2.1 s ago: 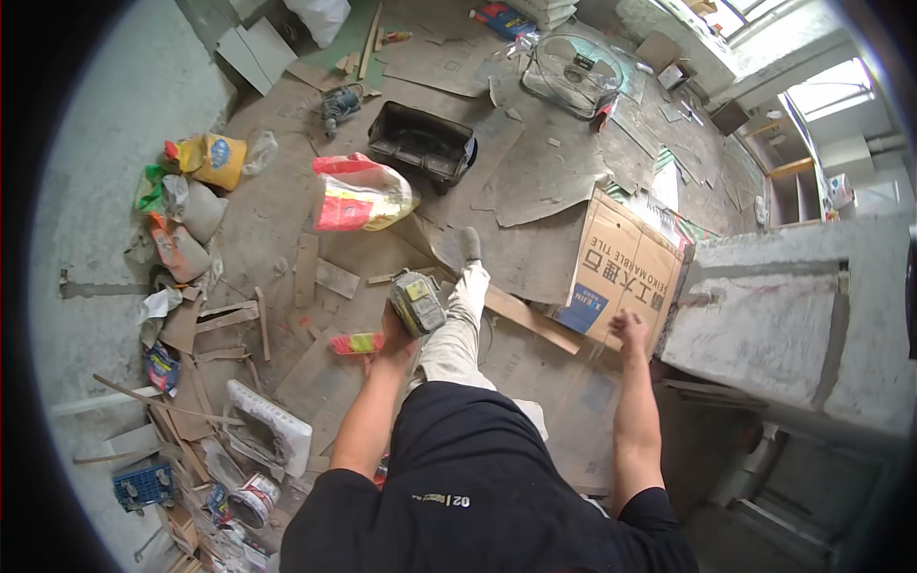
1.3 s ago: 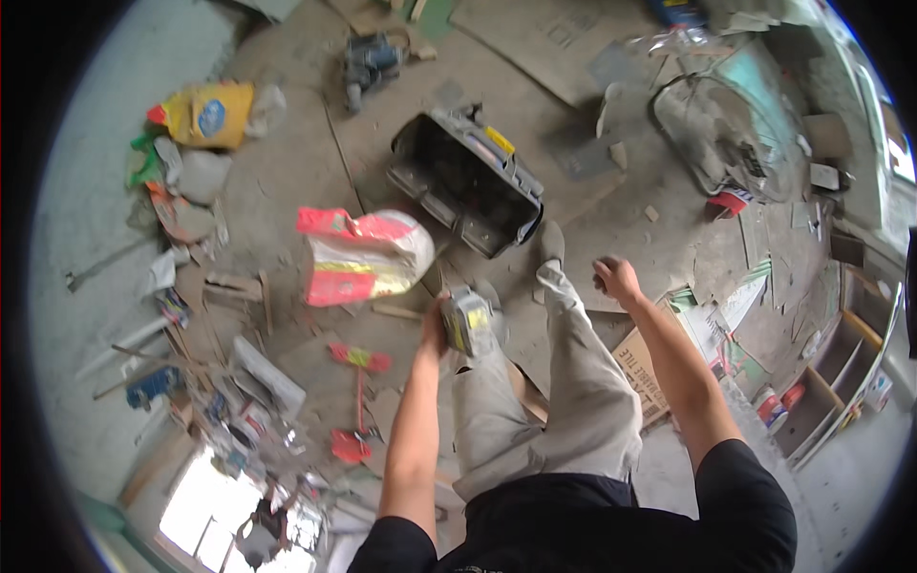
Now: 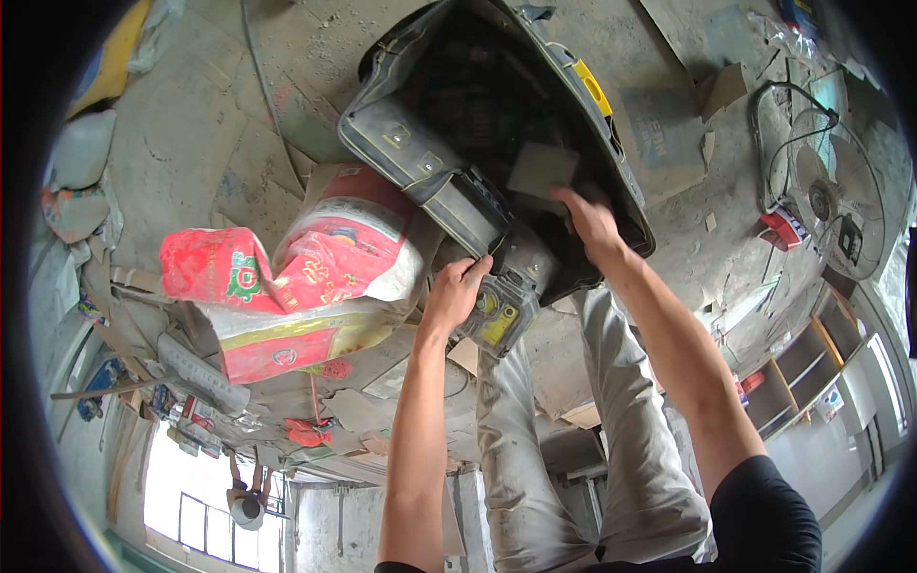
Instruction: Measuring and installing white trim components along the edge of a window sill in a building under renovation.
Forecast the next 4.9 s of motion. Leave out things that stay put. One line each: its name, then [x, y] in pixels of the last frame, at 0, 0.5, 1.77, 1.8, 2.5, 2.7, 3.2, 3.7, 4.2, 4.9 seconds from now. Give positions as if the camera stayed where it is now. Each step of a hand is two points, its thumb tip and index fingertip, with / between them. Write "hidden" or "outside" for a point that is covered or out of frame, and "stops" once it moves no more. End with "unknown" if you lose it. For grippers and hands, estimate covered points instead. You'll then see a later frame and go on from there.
gray and yellow laser level: [499, 312] [591, 505] outside outside outside outside outside [324, 562] [293, 542] [244, 523]
small metal scissor-lift stand: [543, 175] [604, 493] outside outside outside outside outside [306, 559] [276, 542] [233, 520]
left hand: [490, 261]/[480, 275] [554, 476]/[566, 449] outside outside outside outside [347, 566]/[337, 568] [317, 558]/[310, 556] [289, 537]/[282, 537] [240, 521]/[236, 518]
right hand: [558, 190]/[558, 203] [610, 526]/[594, 487] outside outside outside outside outside [296, 563]/[300, 562] [266, 546]/[261, 546] [227, 523]/[227, 520]

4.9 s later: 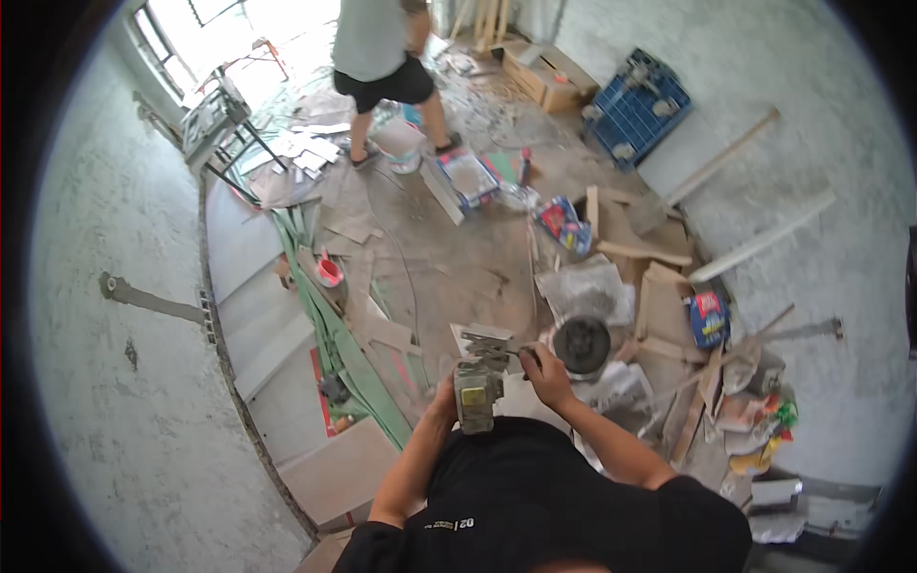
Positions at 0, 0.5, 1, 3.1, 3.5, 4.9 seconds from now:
gray and yellow laser level: [476, 395] [438, 234] [347, 177] [299, 3] outside outside
small metal scissor-lift stand: [487, 348] [441, 191] [342, 143] outside outside [256, 0]
left hand: [463, 361]/[487, 365] [422, 206]/[448, 210] [335, 168]/[347, 162] outside outside [258, 0]/outside
right hand: [524, 357]/[526, 363] [468, 198]/[480, 199] [363, 135]/[363, 125] outside outside outside

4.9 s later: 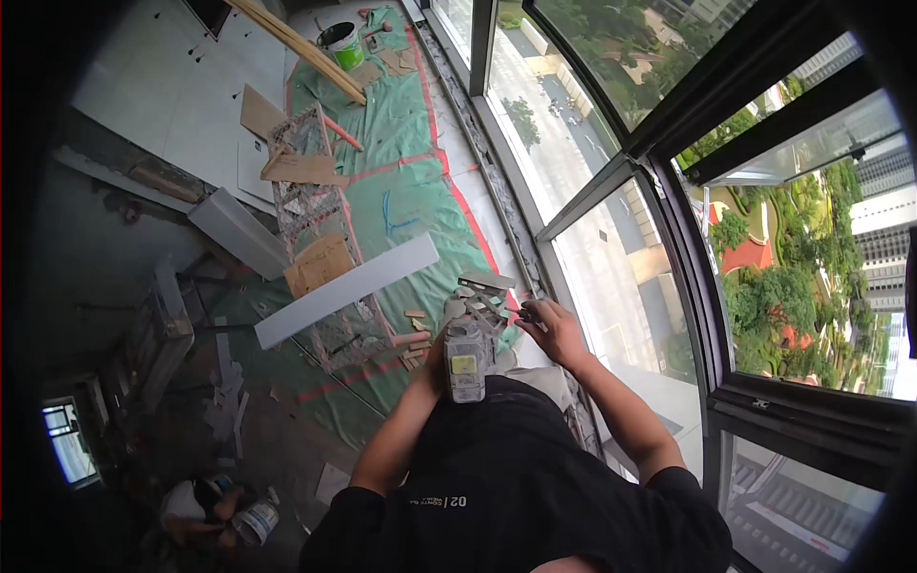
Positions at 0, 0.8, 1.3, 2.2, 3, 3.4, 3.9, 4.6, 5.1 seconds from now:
gray and yellow laser level: [467, 360] [416, 144] [368, 108] outside outside outside outside outside [355, 5]
small metal scissor-lift stand: [484, 297] [410, 104] [354, 75] outside outside outside outside outside [380, 0]
left hand: [465, 316]/[490, 317] [398, 128]/[416, 121] [350, 109]/[364, 97] outside outside outside outside outside/[359, 0] [363, 0]/[360, 4]
right hand: [520, 324]/[529, 307] [440, 99]/[442, 92] [374, 49]/[367, 45] outside outside outside outside outside [377, 4]/outside

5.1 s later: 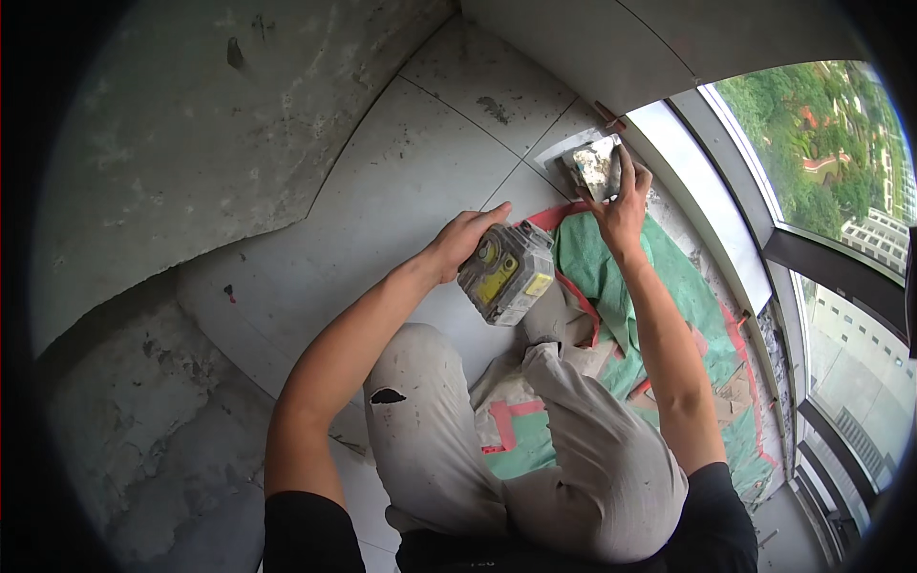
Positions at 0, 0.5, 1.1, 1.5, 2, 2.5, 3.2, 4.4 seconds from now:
gray and yellow laser level: [507, 272] [546, 269] [587, 297] [584, 288] [588, 286] [523, 257] [566, 297] [553, 241]
left hand: [505, 205]/[508, 237] [521, 206]/[542, 230] [531, 200]/[514, 155] [452, 222]/[424, 184] [452, 270]/[419, 240] [396, 289]/[382, 264] [600, 197]/[591, 133] [501, 215]/[513, 194]
right hand: [584, 190]/[623, 146] [539, 283]/[572, 231] [585, 310]/[607, 257] [582, 304]/[607, 252] [582, 307]/[609, 255] [510, 268]/[536, 223] [566, 313]/[591, 263] [566, 240]/[571, 195]

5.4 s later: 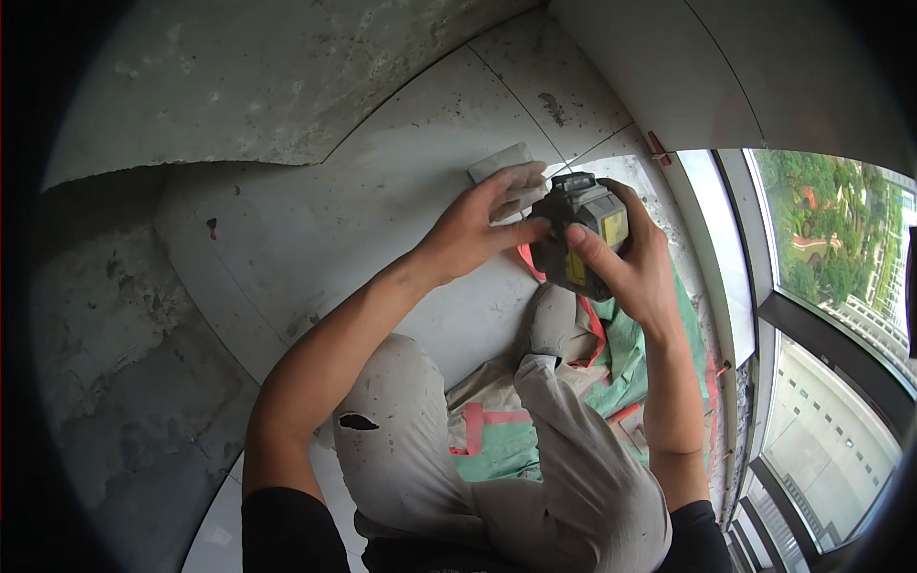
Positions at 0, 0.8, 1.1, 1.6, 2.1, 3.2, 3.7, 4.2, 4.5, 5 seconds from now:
gray and yellow laser level: [580, 233] [524, 174] [525, 177] [514, 176] [519, 178] [519, 178] [519, 178] [519, 178] [519, 178] hidden
left hand: [543, 218]/[542, 173] [417, 136]/[410, 113] [443, 138]/[441, 122] [466, 155]/[455, 135] [473, 151]/[465, 133] [512, 149]/[502, 147] [372, 547]/[359, 511] outside unknown
right hand: [573, 232]/[601, 190] [519, 166]/[572, 119] [571, 195]/[588, 158] [535, 187]/[552, 143] [591, 195]/[607, 172] [549, 320]/[550, 325] [518, 551]/[516, 548] outside outside outside

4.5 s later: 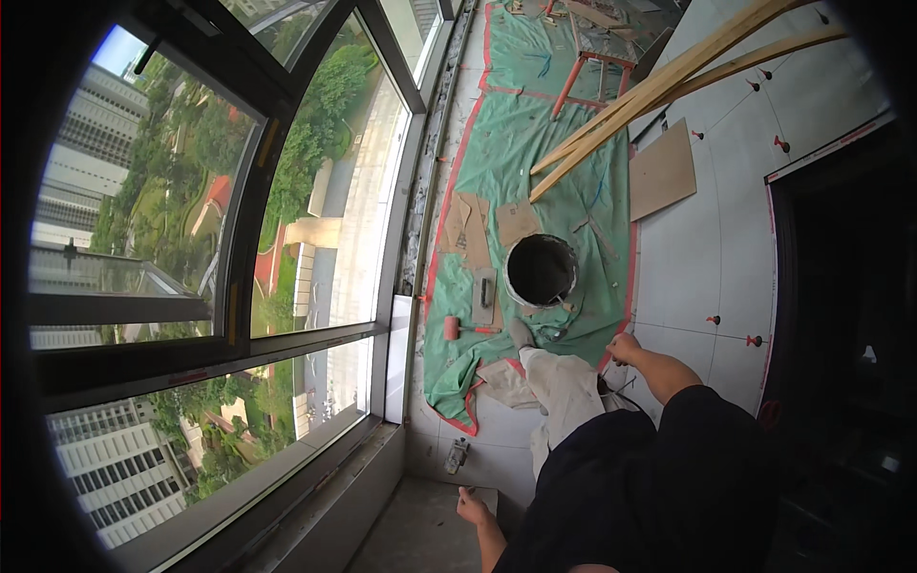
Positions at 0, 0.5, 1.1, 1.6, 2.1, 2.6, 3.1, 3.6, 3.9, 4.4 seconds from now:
left hand: [459, 486]/[471, 488] [418, 351]/[419, 352] [377, 180]/[382, 184] [436, 70]/[438, 76] [450, 20]/[451, 25] outside outside outside outside outside
right hand: [606, 348]/[611, 354] [538, 239]/[538, 244] [548, 237]/[545, 242] [515, 177]/[511, 181] [571, 45]/[570, 50] outside outside outside outside outside

